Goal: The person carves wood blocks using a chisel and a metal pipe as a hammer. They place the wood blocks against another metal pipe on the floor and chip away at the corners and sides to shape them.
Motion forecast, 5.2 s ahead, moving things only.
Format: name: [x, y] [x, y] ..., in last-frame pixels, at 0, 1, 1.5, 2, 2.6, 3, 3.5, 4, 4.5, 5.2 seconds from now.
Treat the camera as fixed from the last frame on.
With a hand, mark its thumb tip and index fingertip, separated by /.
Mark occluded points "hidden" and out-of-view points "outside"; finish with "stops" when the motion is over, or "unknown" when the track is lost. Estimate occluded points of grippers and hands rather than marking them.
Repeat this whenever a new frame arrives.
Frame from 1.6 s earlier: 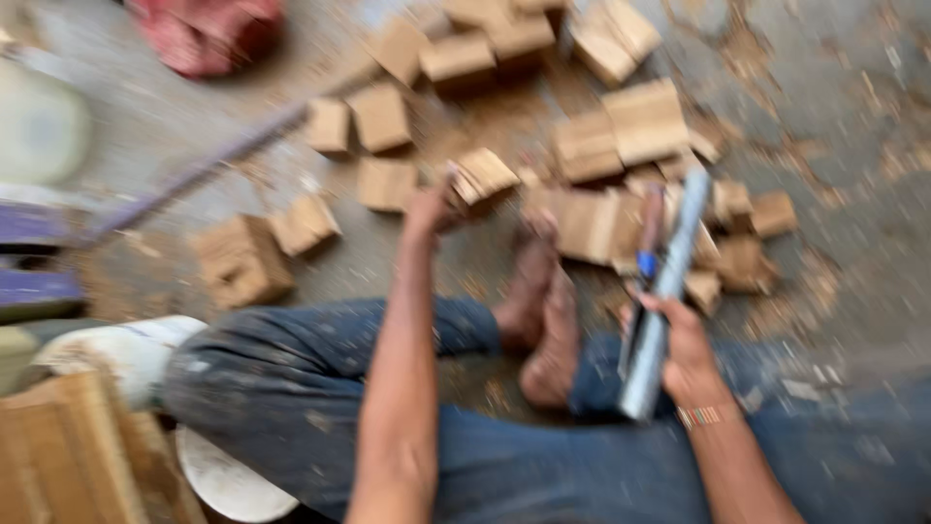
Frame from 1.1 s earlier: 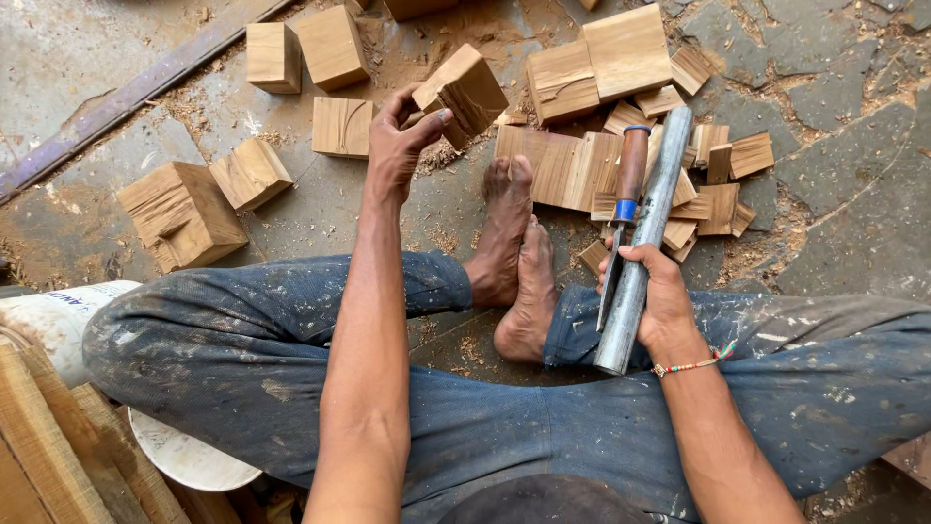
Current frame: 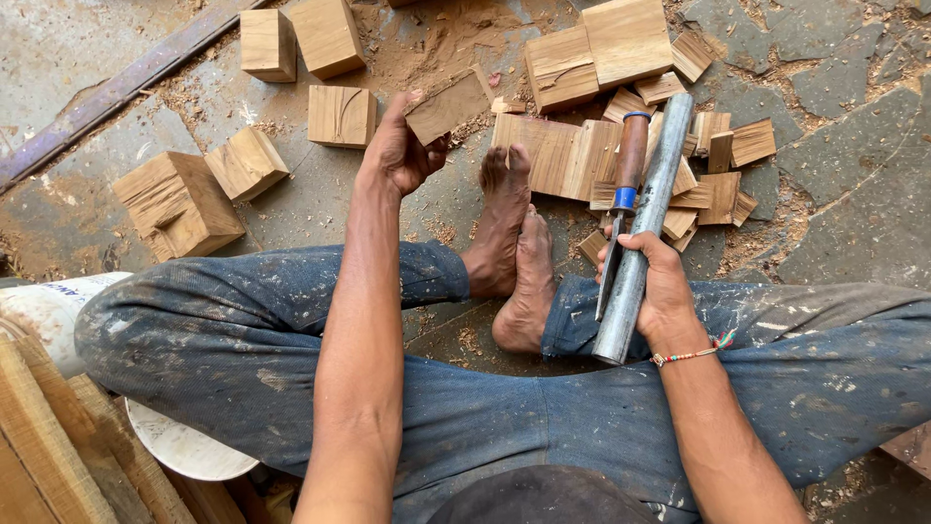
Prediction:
wood-handled chisel with blue band: [624, 202] [621, 202] [619, 204] [622, 206] [629, 209] [654, 209] [648, 201] [656, 200] [653, 208] [658, 260]
grey metal pipe: [643, 229] [642, 228] [641, 230] [642, 233] [647, 239] [662, 247] [655, 242] [658, 243] [661, 254] [662, 308]
rough chipped wood block: [448, 106] [365, 140] [387, 214] [444, 103] [431, 18] stops
wood block with dark grain: [561, 68] [561, 68] [561, 68] [561, 68] [561, 68] [571, 68] [504, 33] [567, 114] [551, 139] [535, 120]
left hand: [416, 75]/[449, 102] [355, 76]/[410, 94] [342, 163]/[434, 111] [403, 65]/[424, 67] [522, 78]/[475, 44] [566, 104]/[552, 22] [461, 30]/[506, 63] [570, 148]/[546, 85] [516, 147]/[538, 103] [524, 146]/[496, 116]
right hand: [626, 235]/[610, 232] [624, 236]/[607, 232] [621, 238]/[605, 233] [623, 241]/[608, 236] [631, 243]/[610, 235] [653, 244]/[632, 236] [649, 235]/[627, 227] [653, 230]/[631, 225] [645, 245]/[625, 239] [664, 293]/[635, 288]

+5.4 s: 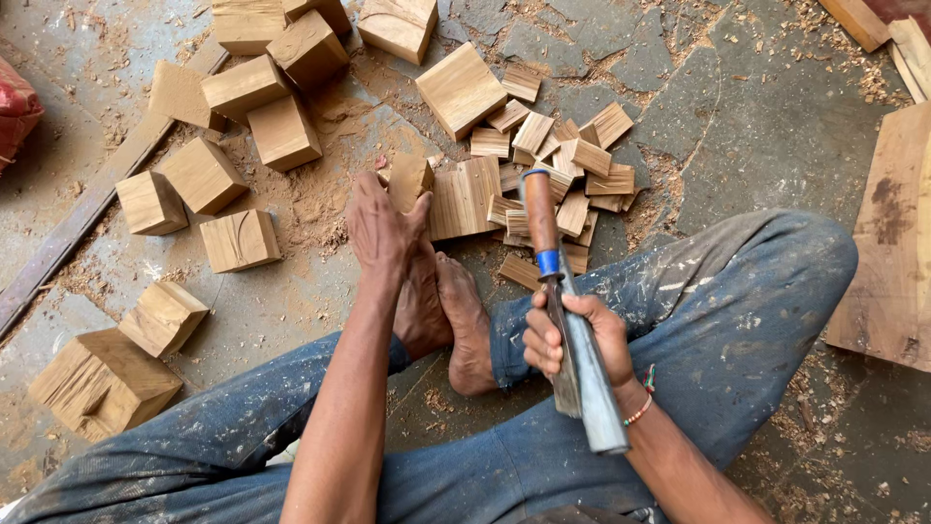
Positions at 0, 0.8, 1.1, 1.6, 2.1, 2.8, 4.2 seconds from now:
wood-handled chisel with blue band: [548, 268] [556, 272] [552, 268] [535, 270] [512, 268] [409, 103] [421, 72]
grey metal pipe: [577, 320] [569, 321] [566, 316] [552, 308] [541, 292] [564, 295] [555, 302]
wood block with dark grain: [409, 183] [411, 199] [419, 201] stops
left hand: [425, 197]/[380, 185] [402, 182]/[383, 161] [409, 184]/[393, 165] [406, 182]/[392, 166] [539, 252]/[529, 263] [449, 55]/[442, 87] [474, 40]/[452, 73]
right hand: [571, 296]/[542, 302] [566, 301]/[543, 306] [563, 296]/[539, 300] [542, 302]/[528, 302] [517, 326]/[512, 308] [542, 304]/[534, 288] [536, 301]/[528, 293]

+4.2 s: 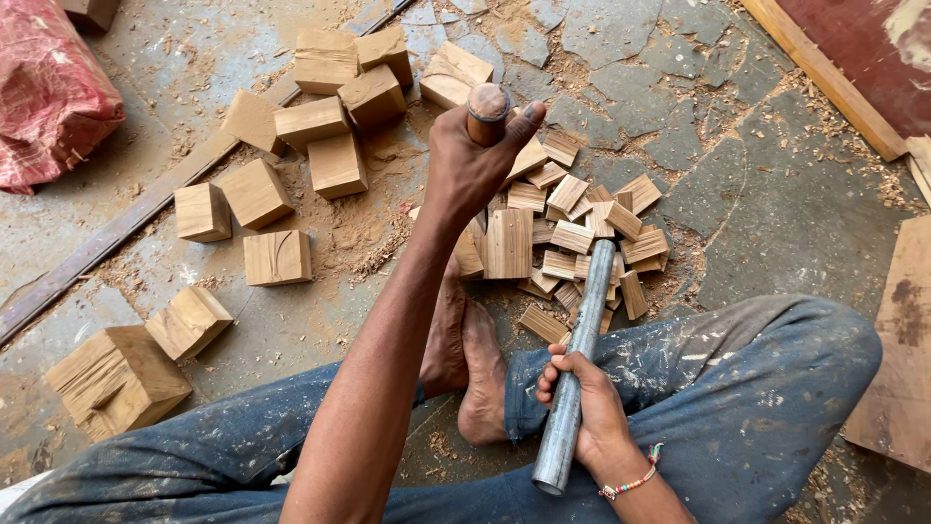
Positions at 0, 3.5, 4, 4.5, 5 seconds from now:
wood-handled chisel with blue band: [486, 134] hidden hidden [449, 184] [444, 207]
grey metal pipe: [577, 361] [658, 297] [560, 239] [455, 178] [484, 191]
right hand: [559, 357]/[551, 348] [613, 287]/[622, 299] unknown

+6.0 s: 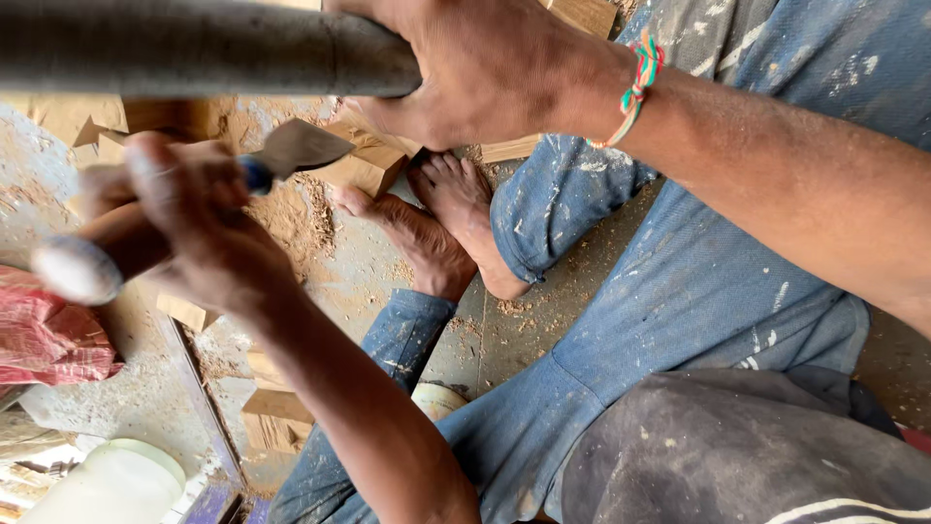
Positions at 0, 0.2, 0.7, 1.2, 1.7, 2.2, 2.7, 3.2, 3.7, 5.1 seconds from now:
wood-handled chisel with blue band: [225, 186] [200, 198] hidden hidden hidden hidden hidden hidden [256, 164] [265, 153]
grey metal pipe: [247, 51] [240, 110] [324, 151] [208, 136] [133, 148] [483, 65] [279, 146] [296, 108] [268, 101] [344, 84]
left hand: [159, 154]/[160, 183] [217, 132]/[195, 139] [257, 108]/[197, 105] [244, 121]/[141, 117] [250, 126]/[179, 114] [247, 143]/[175, 126] [274, 142]/[204, 125] [315, 100]/[236, 82] [248, 118]/[240, 110] [277, 106]/[243, 91]
right hand: [361, 110]/[340, 41] [274, 131]/[265, 64] [290, 132]/[297, 73] [222, 108]/[194, 57] [153, 134]/[146, 67] [120, 194]/[69, 102] [121, 192]/[75, 112] [323, 165]/[293, 42] [364, 178]/[350, 95] [364, 103]/outside

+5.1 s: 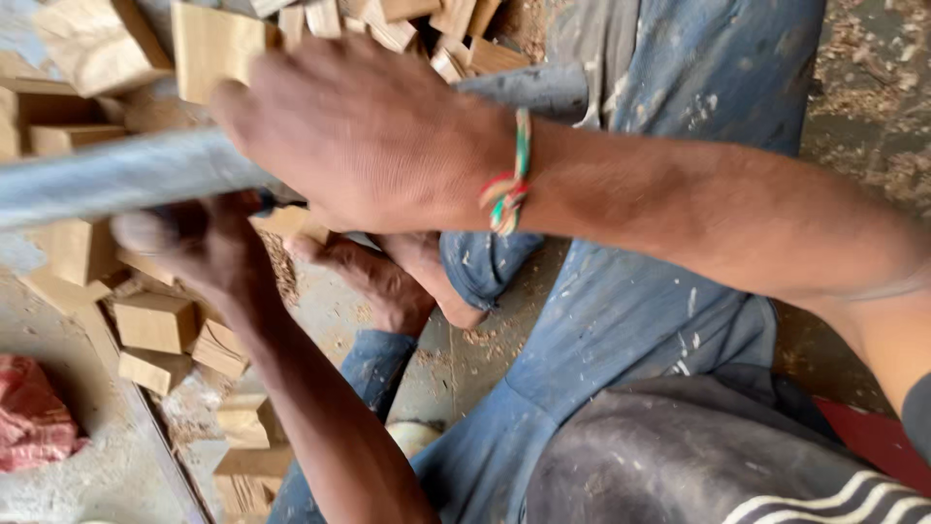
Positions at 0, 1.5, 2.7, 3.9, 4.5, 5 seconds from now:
wood-handled chisel with blue band: [211, 215] hidden [174, 215] [271, 227] [352, 97] [442, 43]
grey metal pipe: [262, 153] [189, 156] hidden [400, 171] [435, 153] [500, 101]
wood block with dark grain: [292, 223] [292, 223] [292, 223] [292, 223] [274, 192] [228, 174]
left hand: [220, 172]/[187, 162] [211, 194]/[191, 190] [213, 165]/[171, 152] [199, 177]/[245, 198] [286, 161]/[206, 201] [227, 215]/[173, 201]
right hand: [284, 167]/[249, 81] [107, 239]/[31, 153] unknown

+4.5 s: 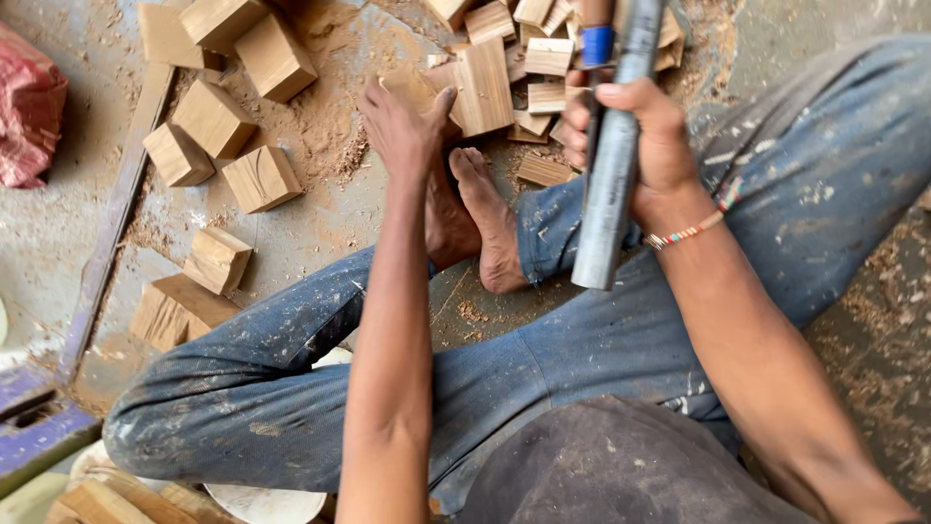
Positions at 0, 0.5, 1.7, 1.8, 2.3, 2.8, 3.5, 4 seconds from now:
wood-handled chisel with blue band: [596, 51] [660, 68] [637, 78] [637, 81] [638, 85] [595, 97] [553, 131] [487, 104]
grey metal pipe: [618, 131] [668, 135] [650, 128] [650, 132] [646, 130] [616, 150] [590, 167] [579, 164]
wood block with dark grain: [413, 99] [402, 57] [443, 75] [441, 79] [428, 89] [422, 88] [433, 88] [468, 123]
left hand: [449, 81]/[365, 65] [393, 81]/[350, 46] [447, 102]/[420, 50] [447, 105]/[419, 58] [465, 106]/[400, 61] [466, 95]/[392, 70] [475, 90]/[411, 65] [499, 22]/[482, 33]
right hand: [608, 95]/[573, 85] [668, 97]/[634, 96] [632, 113]/[620, 106] [633, 113]/[620, 107] [629, 118]/[618, 113] [599, 135]/[580, 130] [565, 166]/[547, 163] [562, 188]/[535, 146]

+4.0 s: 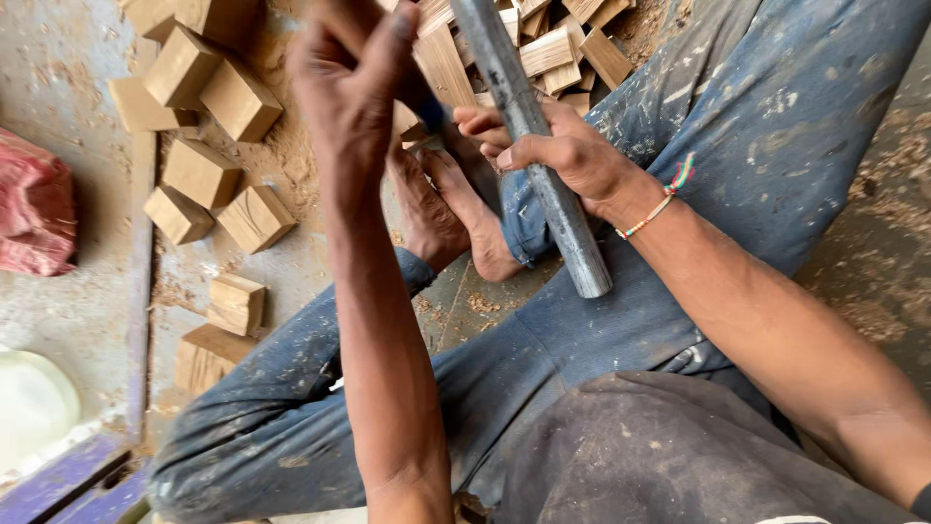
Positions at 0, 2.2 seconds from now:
wood-handled chisel with blue band: [415, 95] [272, 16]
grey metal pipe: [524, 131] outside
left hand: [398, 11]/[392, 26] outside
right hand: [511, 159]/[478, 124] outside

